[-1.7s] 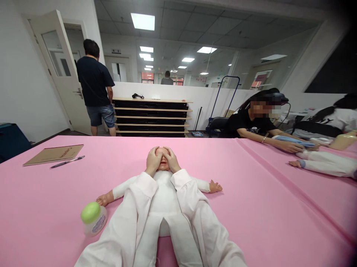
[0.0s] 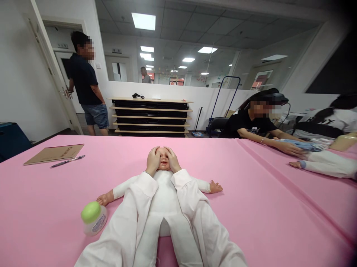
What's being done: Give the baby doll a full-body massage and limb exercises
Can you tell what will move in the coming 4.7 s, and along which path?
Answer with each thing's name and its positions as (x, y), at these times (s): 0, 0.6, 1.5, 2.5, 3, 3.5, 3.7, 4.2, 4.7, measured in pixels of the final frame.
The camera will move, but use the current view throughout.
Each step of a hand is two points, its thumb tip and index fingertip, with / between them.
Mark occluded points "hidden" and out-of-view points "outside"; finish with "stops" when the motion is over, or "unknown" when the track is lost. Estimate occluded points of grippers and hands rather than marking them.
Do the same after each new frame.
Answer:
left hand: (158, 152)/(160, 147) (157, 152)/(160, 147) (157, 152)/(160, 147) (156, 152)/(160, 147) (156, 151)/(158, 147) (164, 164)/(154, 151) (165, 167)/(154, 151) (164, 166)/(153, 152) (162, 163)/(153, 152)

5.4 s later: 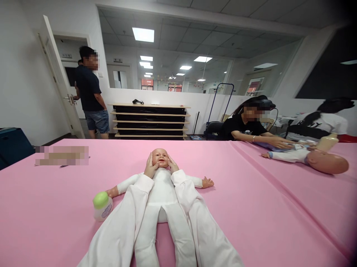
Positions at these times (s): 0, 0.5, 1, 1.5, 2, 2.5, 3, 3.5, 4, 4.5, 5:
right hand: (166, 158)/(167, 154) (163, 162)/(166, 154) (163, 160)/(166, 153) (166, 157)/(165, 154) (162, 161)/(167, 153) (164, 159)/(166, 153) (163, 162)/(166, 154) (161, 163)/(167, 154) (166, 157)/(166, 154) (162, 162)/(167, 153) (164, 159)/(166, 154)

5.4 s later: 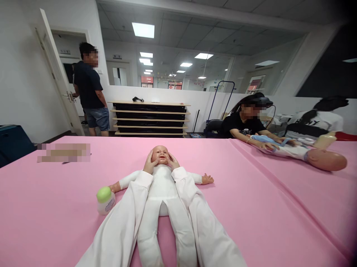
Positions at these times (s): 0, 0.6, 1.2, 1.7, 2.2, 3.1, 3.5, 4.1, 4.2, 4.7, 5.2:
small lotion bottle with green cap: (105, 200) (105, 200) (106, 199) (129, 209) (114, 202) (111, 201) stops
left hand: (159, 158)/(153, 150) (139, 197)/(144, 184) (112, 198)/(102, 184) (124, 216)/(137, 209) (116, 203)/(109, 186) (191, 254)/(185, 197) (173, 226)/(170, 185) (164, 185)/(171, 178) (165, 185)/(171, 179) (162, 186)/(167, 176) (150, 178)/(154, 173)
right hand: (168, 155)/(166, 153) (160, 173)/(162, 161) (140, 186)/(131, 192) (147, 181)/(123, 206) (144, 184)/(128, 202) (162, 220)/(159, 183) (181, 195)/(155, 188) (168, 184)/(159, 182) (166, 185)/(159, 185) (166, 187)/(160, 179) (176, 181)/(174, 174)

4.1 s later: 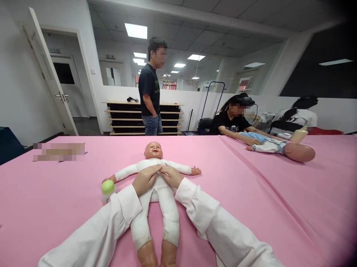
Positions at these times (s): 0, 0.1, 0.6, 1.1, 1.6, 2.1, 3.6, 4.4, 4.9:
left hand: (156, 173)/(162, 167) (157, 174)/(163, 169) (155, 175)/(159, 167) (144, 170)/(148, 165) (147, 179)/(154, 178) (151, 175)/(154, 167) (152, 165)/(156, 160) (146, 169)/(152, 166) (150, 168)/(156, 164)
right hand: (160, 172)/(152, 172) (158, 174)/(152, 174) (159, 176)/(153, 170) (168, 171)/(166, 165) (164, 182)/(156, 177) (161, 179)/(158, 168) (156, 167)/(152, 161) (159, 167)/(155, 166) (159, 167)/(153, 162)

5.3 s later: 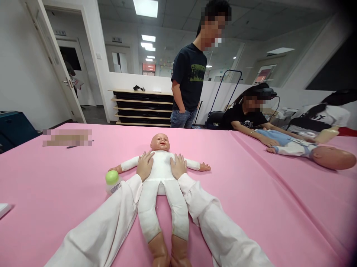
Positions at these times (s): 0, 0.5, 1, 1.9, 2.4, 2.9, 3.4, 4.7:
left hand: (152, 159)/(155, 153) (152, 163)/(159, 161) (154, 159)/(158, 155) (155, 162)/(161, 157) (147, 158)/(148, 153) (156, 161)/(161, 157) (144, 158)/(144, 155) (164, 171)/(169, 163)
right hand: (171, 157)/(170, 153) (166, 161)/(161, 160) (172, 158)/(168, 154) (167, 160)/(161, 156) (174, 158)/(173, 154) (167, 161)/(162, 156) (177, 159)/(179, 156) unknown

